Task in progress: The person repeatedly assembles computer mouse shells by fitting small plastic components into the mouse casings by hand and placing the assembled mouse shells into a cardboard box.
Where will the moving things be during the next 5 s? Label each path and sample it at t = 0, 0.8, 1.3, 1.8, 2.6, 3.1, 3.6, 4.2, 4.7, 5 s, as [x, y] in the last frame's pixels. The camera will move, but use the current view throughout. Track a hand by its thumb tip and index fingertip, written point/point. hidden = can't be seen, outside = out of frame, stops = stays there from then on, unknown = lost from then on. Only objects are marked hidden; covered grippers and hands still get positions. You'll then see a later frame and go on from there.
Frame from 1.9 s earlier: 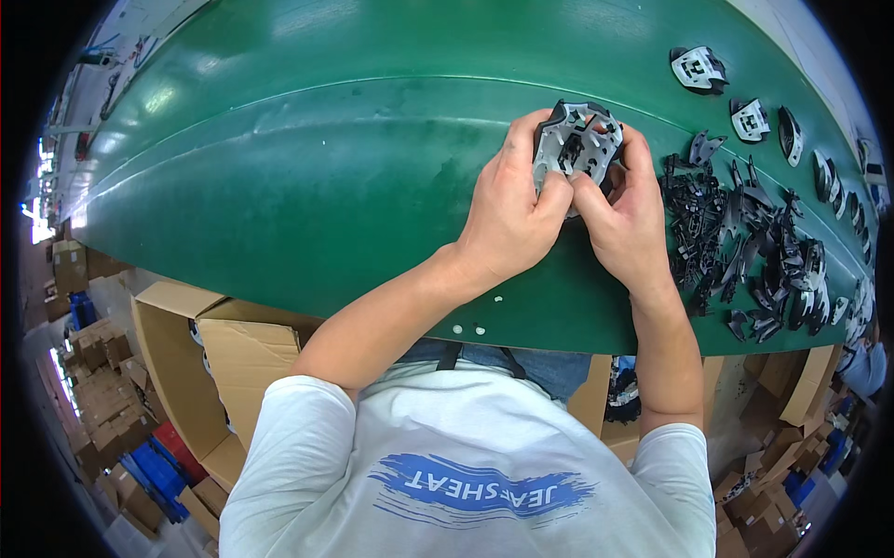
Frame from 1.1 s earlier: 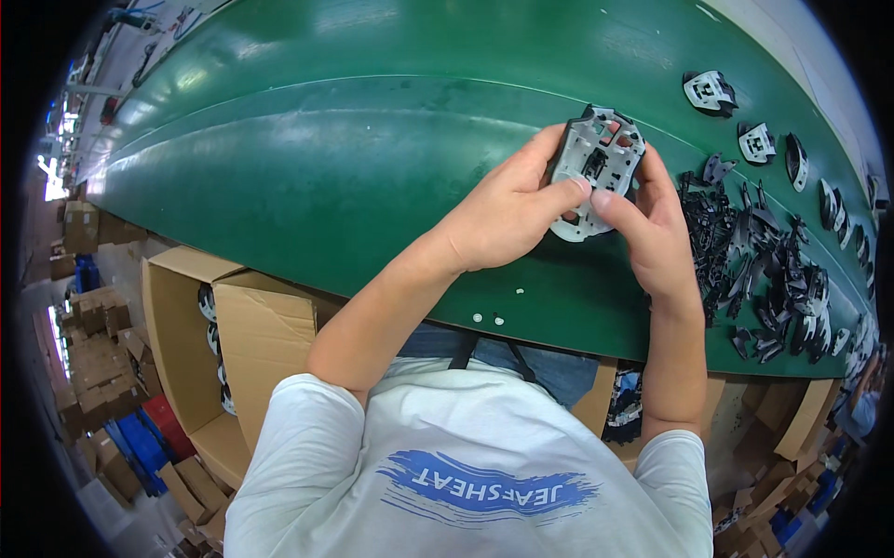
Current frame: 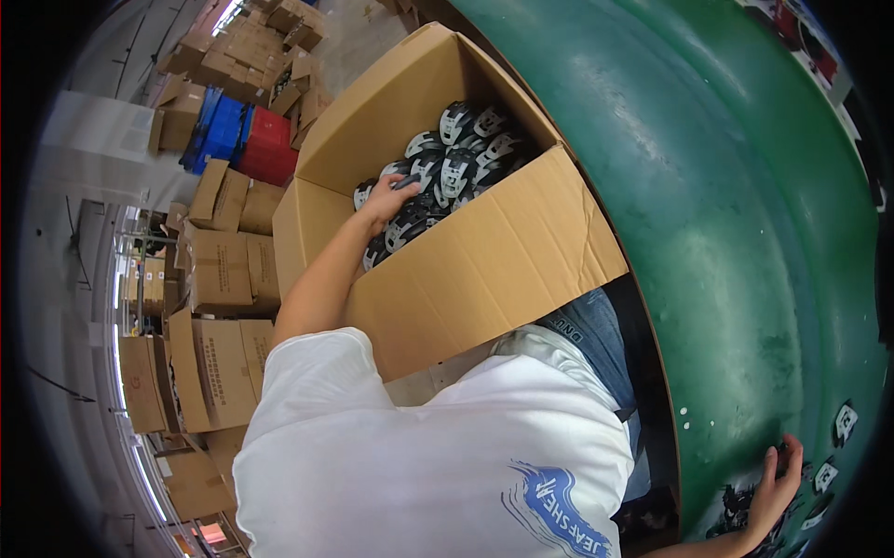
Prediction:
black and white mouse shell: [844, 424] [844, 424] [849, 418] [818, 426] [801, 417] [811, 416] [806, 405] [811, 419] stops
small black plastic insert: [782, 458] [771, 404] [794, 415] [810, 425] hidden hidden hidden [805, 416] [805, 417] [803, 424]
left hand: [421, 185]/[404, 179] [669, 93]/[675, 79] [834, 422]/[859, 397] [830, 393]/[826, 406] [784, 415]/[805, 388] [800, 394]/[817, 381] [794, 395]/[811, 378] [797, 405]/[819, 386] [786, 419]/[822, 390] [786, 418]/[822, 399]
right hand: [778, 452]/[793, 437] [766, 423]/[772, 418] [789, 429]/[795, 428] [805, 436]/[816, 437] [786, 433]/[796, 430] [801, 425]/[807, 425] [801, 421]/[807, 422] [797, 429]/[828, 423] [799, 431]/[803, 437] [798, 429]/[801, 436]

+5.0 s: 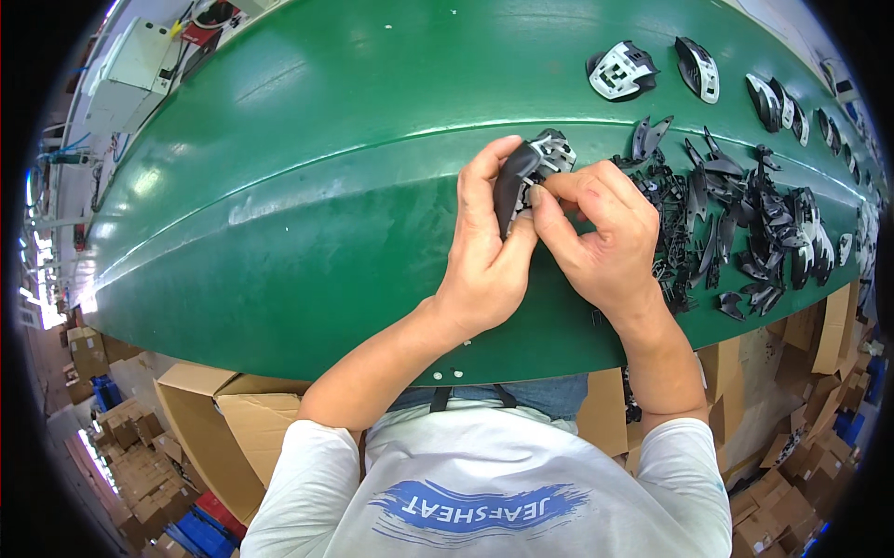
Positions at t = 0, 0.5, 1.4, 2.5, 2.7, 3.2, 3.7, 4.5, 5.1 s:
black and white mouse shell: [529, 177] [522, 180] [516, 179] [507, 169] [516, 176] [524, 181] [528, 176] [324, 368] [239, 467]
small black plastic insert: [532, 186] [524, 184] [510, 182] [502, 166] [513, 174] [519, 184] [521, 176] hidden hidden
left hand: [521, 211]/[510, 139] [524, 205]/[496, 136] [503, 199]/[497, 148] [506, 198]/[490, 140] [500, 200]/[492, 146] [501, 208]/[493, 147] [503, 199]/[491, 135] [262, 379]/[298, 304] [239, 460]/[233, 463]
right hand: [539, 196]/[550, 191] [533, 201]/[543, 193] [525, 198]/[533, 193] [545, 182]/[551, 148] [537, 199]/[554, 126] [532, 203]/[549, 117] [533, 199]/[548, 113] [537, 281]/[516, 177] [614, 270]/[607, 249]

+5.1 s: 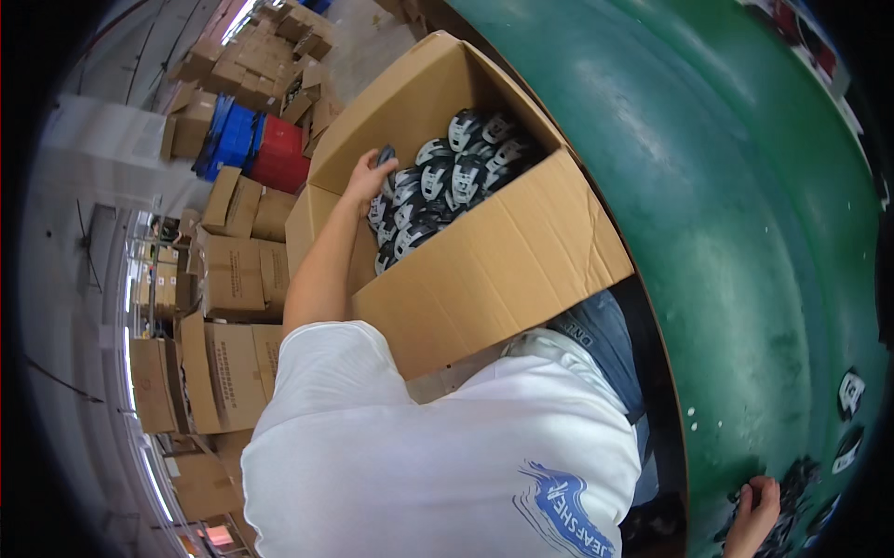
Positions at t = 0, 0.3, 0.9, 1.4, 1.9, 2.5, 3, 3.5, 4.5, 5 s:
black and white mouse shell: [383, 160] [389, 177] [420, 174] hidden hidden hidden hidden hidden hidden hidden
black and white mouse shell: [851, 392] [851, 392] [851, 392] [851, 392] [850, 379] [822, 344] [817, 354] [811, 347] [800, 378] [802, 374]
small black plastic insert: hidden hidden [766, 430] [776, 424] [757, 442] [716, 476] [754, 455] [839, 373] [821, 380] [821, 376]
left hand: [397, 159]/[379, 150] [406, 183]/[387, 167] [430, 168]/[407, 166] [731, 141]/[739, 121] [842, 390]/[863, 361] [838, 320]/[839, 333] [834, 320]/[837, 350] [830, 309]/[833, 344] [822, 354]/[820, 378] [821, 347]/[824, 373]
right hand: [749, 489]/[758, 476] [779, 446]/[782, 443] [779, 439]/[778, 441] [774, 433]/[784, 418] [759, 432]/[771, 428] [756, 475]/[766, 475] [738, 467]/[746, 466] [827, 388]/[836, 385] [814, 386]/[837, 377] [812, 388]/[835, 371]

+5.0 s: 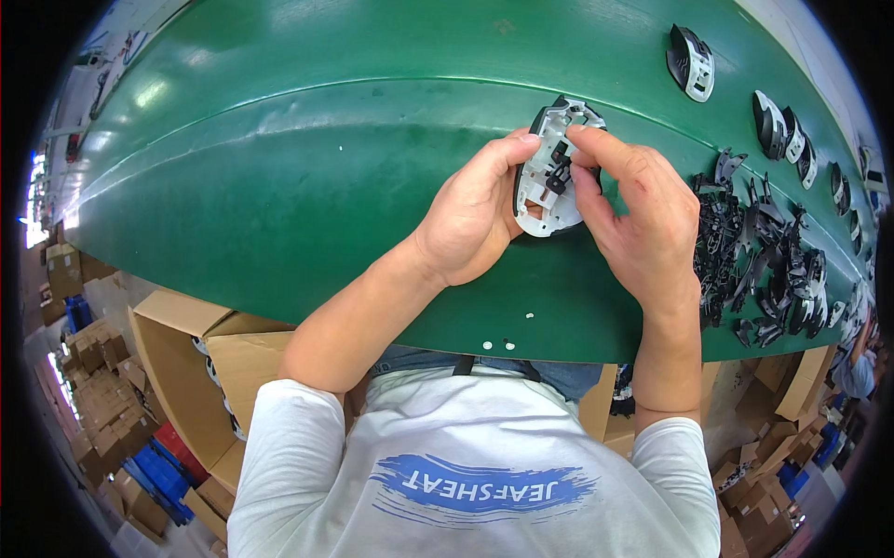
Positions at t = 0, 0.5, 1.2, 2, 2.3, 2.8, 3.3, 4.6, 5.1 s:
black and white mouse shell: [556, 167] [557, 166] [555, 161] [549, 147] [550, 147] [553, 149] [582, 179] [223, 427] hidden
small black plastic insert: [559, 167] [555, 161] [549, 158] [546, 147] [546, 147] [546, 146] [582, 170] hidden hidden
left hand: [525, 135]/[575, 137] [552, 194]/[559, 132] [537, 193]/[554, 125] [529, 165]/[535, 123] [526, 165]/[532, 119] [527, 163]/[531, 118] [556, 184]/[577, 123] [221, 422]/[216, 429] [207, 400]/[206, 400]
right hand: [582, 166]/[574, 132] [578, 170]/[579, 132] [567, 190]/[594, 103] [552, 175]/[587, 102] [551, 169]/[585, 101] [557, 167]/[582, 95] [625, 196]/[614, 80] [675, 152]/[670, 124] [677, 190]/[673, 163]

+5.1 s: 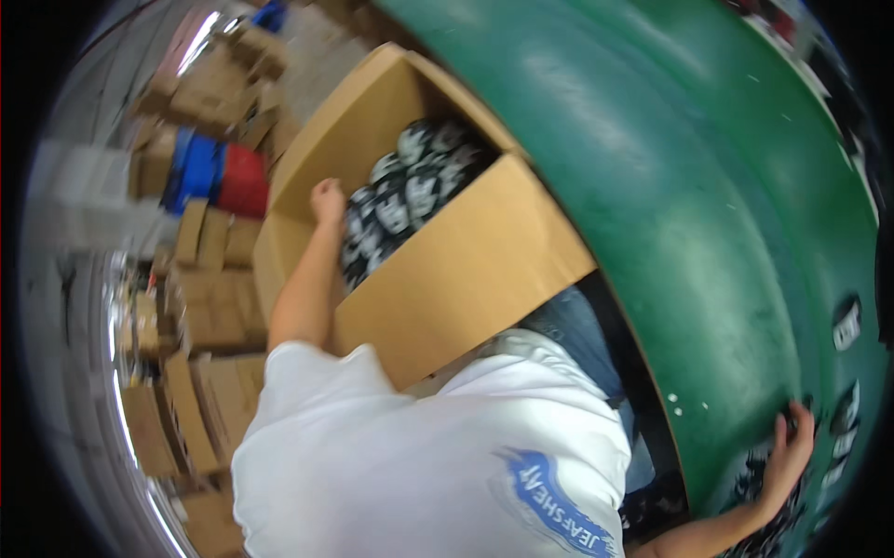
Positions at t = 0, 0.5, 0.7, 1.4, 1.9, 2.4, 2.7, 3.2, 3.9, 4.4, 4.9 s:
black and white mouse shell: [847, 322] [847, 322] [847, 322] [816, 350] [816, 354] [801, 369] [796, 369] [794, 355] [802, 352] [804, 362] [722, 275]
small black plastic insert: [791, 423] [767, 392] [770, 402] [802, 395] [811, 361] [796, 365] [796, 365] [786, 357] [796, 349] [797, 358] [718, 273]
small black plastic insert: hidden [805, 408] [805, 408] [805, 408] [805, 408] [805, 408] [805, 408] [805, 408] [805, 408] [805, 408] [786, 398]
left hand: [348, 179]/[344, 178] [757, 203]/[767, 182] [841, 311]/[850, 270] [811, 317]/[822, 328] [807, 324]/[828, 329] [788, 375]/[808, 348] [775, 375]/[803, 339] [765, 373]/[793, 322] [785, 349]/[797, 325] [788, 359]/[802, 333] [702, 242]/[720, 239]
right hand: [784, 425]/[795, 409] [760, 389]/[772, 379] [763, 390]/[772, 386] [796, 399]/[804, 391] [815, 363]/[816, 366] [798, 376]/[803, 377] [794, 380]/[802, 377] [777, 377]/[811, 356] [788, 365]/[824, 346] [788, 372]/[825, 349] [807, 406]/[829, 374]

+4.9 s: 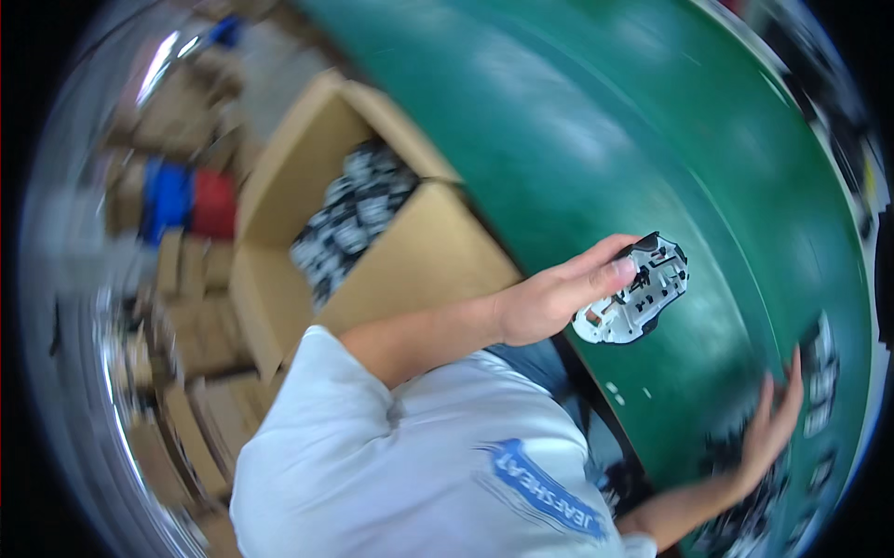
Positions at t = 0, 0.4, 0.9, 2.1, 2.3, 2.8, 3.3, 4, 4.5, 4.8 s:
black and white mouse shell: [633, 290] [334, 194] hidden hidden hidden hidden hidden hidden hidden hidden
black and white mouse shell: [817, 343] [817, 343] hidden [707, 316] [696, 334] [705, 339] [696, 358] [686, 337] [674, 410] [660, 402]
small black plastic insert: [745, 376] [725, 367] [702, 356] [699, 358] [690, 347] [723, 366] [684, 363] [682, 340] [677, 414] [663, 402]
left hand: [612, 255]/[642, 240] [344, 198]/[323, 177] [336, 146]/[323, 126] [704, 259]/[738, 295] [688, 297]/[720, 316] [682, 311]/[725, 323] [661, 363]/[728, 320] [655, 320]/[714, 288] [647, 394]/[685, 334] [650, 403]/[690, 366]
right hand: [770, 382]/[793, 350] [769, 368]/[774, 358] [707, 370]/[711, 366] [711, 376]/[727, 372] [705, 366]/[719, 360] [709, 389]/[721, 390] [684, 383]/[691, 387] [687, 395]/[718, 375] [713, 415]/[721, 388] [686, 428]/[716, 386]

